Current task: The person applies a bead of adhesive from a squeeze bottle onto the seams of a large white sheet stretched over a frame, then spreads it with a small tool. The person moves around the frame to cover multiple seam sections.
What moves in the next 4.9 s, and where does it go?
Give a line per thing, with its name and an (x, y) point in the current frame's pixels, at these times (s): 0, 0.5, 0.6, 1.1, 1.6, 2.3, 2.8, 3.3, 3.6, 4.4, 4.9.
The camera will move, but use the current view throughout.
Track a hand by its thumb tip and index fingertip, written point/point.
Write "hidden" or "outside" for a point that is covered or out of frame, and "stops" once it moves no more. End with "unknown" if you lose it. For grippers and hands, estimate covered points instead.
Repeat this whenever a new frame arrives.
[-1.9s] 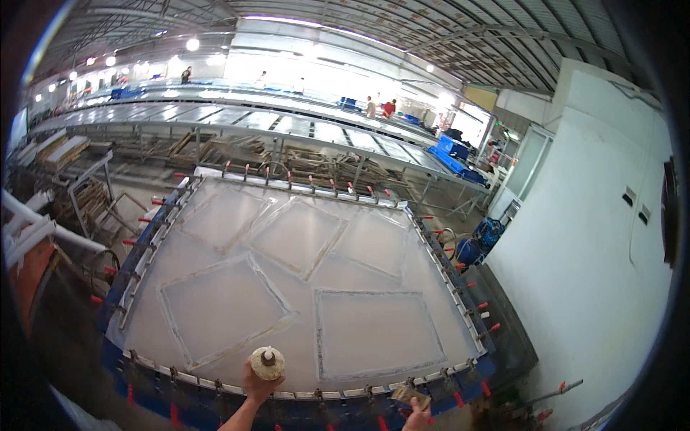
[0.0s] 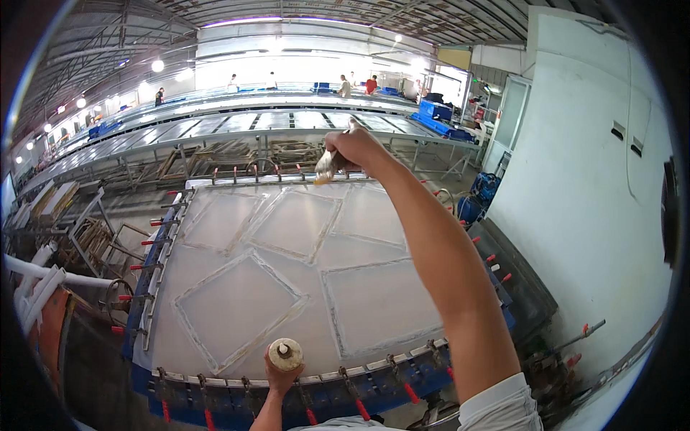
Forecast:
small brown spreader tool: (331, 162) (411, 319) (409, 337) (370, 350) (387, 351) (389, 354) (395, 356) (401, 350) (392, 350) (392, 351) (403, 340)
right hand: (328, 152)/(346, 130) (408, 317)/(414, 302) (410, 332)/(417, 320) (369, 349)/(374, 333) (388, 348)/(394, 335) (390, 351)/(396, 337) (397, 354)/(402, 339) (407, 345)/(411, 336) (398, 343)/(402, 334) (397, 343)/(401, 333) (406, 338)/(411, 332)

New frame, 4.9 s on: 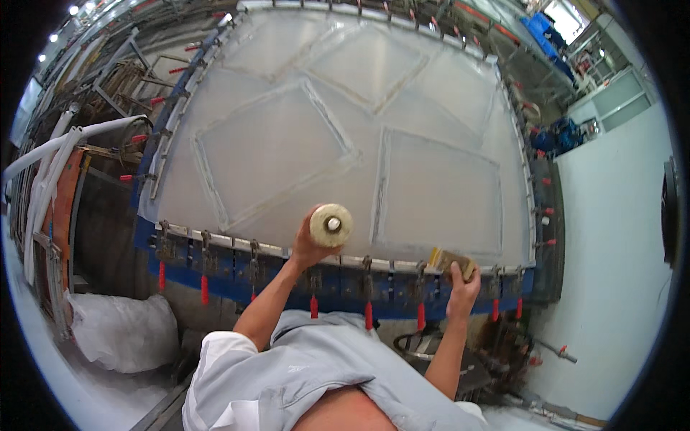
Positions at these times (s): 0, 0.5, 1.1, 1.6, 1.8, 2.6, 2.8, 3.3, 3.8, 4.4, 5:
white squeeze bottle of adhesive: (330, 226) (346, 228) (345, 101) (358, 100) (355, 107) (328, 176) (326, 180) (307, 208) (298, 235) (300, 256) (304, 235)
small brown spreader tool: (452, 263) (446, 237) (451, 266) (456, 275) (456, 273) (411, 201) (402, 197) (377, 255) (402, 131) (397, 127) (394, 127)
left hand: (341, 245)/(322, 207) (353, 251)/(344, 205) (341, 112)/(367, 97) (352, 110)/(376, 98) (350, 116)/(374, 105) (319, 194)/(340, 161) (320, 202)/(337, 164) (321, 230)/(299, 191) (322, 255)/(278, 223) (321, 276)/(298, 249) (328, 248)/(284, 224)
right hand: (457, 264)/(464, 257) (455, 239)/(455, 236) (456, 266)/(457, 266) (461, 276)/(462, 275) (461, 273)/(462, 272) (413, 199)/(414, 199) (405, 193)/(404, 193) (380, 260)/(379, 249) (400, 136)/(401, 127) (398, 132)/(396, 125) (396, 130)/(393, 124)

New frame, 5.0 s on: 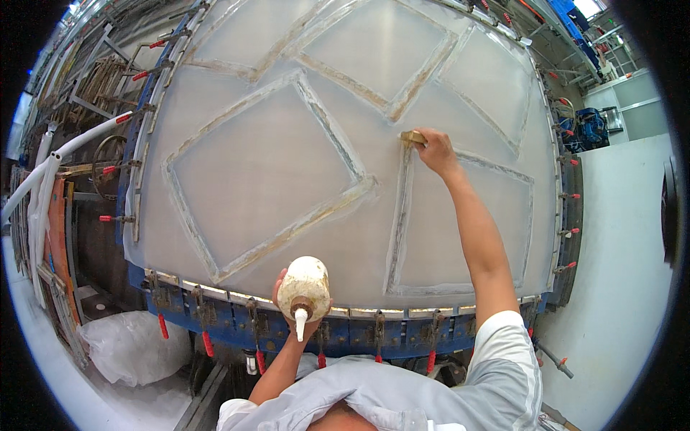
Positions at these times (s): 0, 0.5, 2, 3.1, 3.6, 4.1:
white squeeze bottle of adhesive: (304, 290) (303, 288) (302, 286) (300, 279) (299, 272) (291, 271)
small brown spreader tool: (413, 138) (408, 180) (397, 253) (392, 297) (425, 287) (427, 298)
left hand: (333, 301)/(280, 280) (324, 296)/(289, 280) (329, 294)/(282, 275) (325, 289)/(282, 265) (323, 285)/(281, 264) (318, 281)/(274, 265)
right hand: (416, 141)/(412, 133) (414, 184)/(407, 175) (407, 260)/(399, 246) (400, 305)/(394, 291) (420, 294)/(426, 283) (434, 302)/(423, 294)

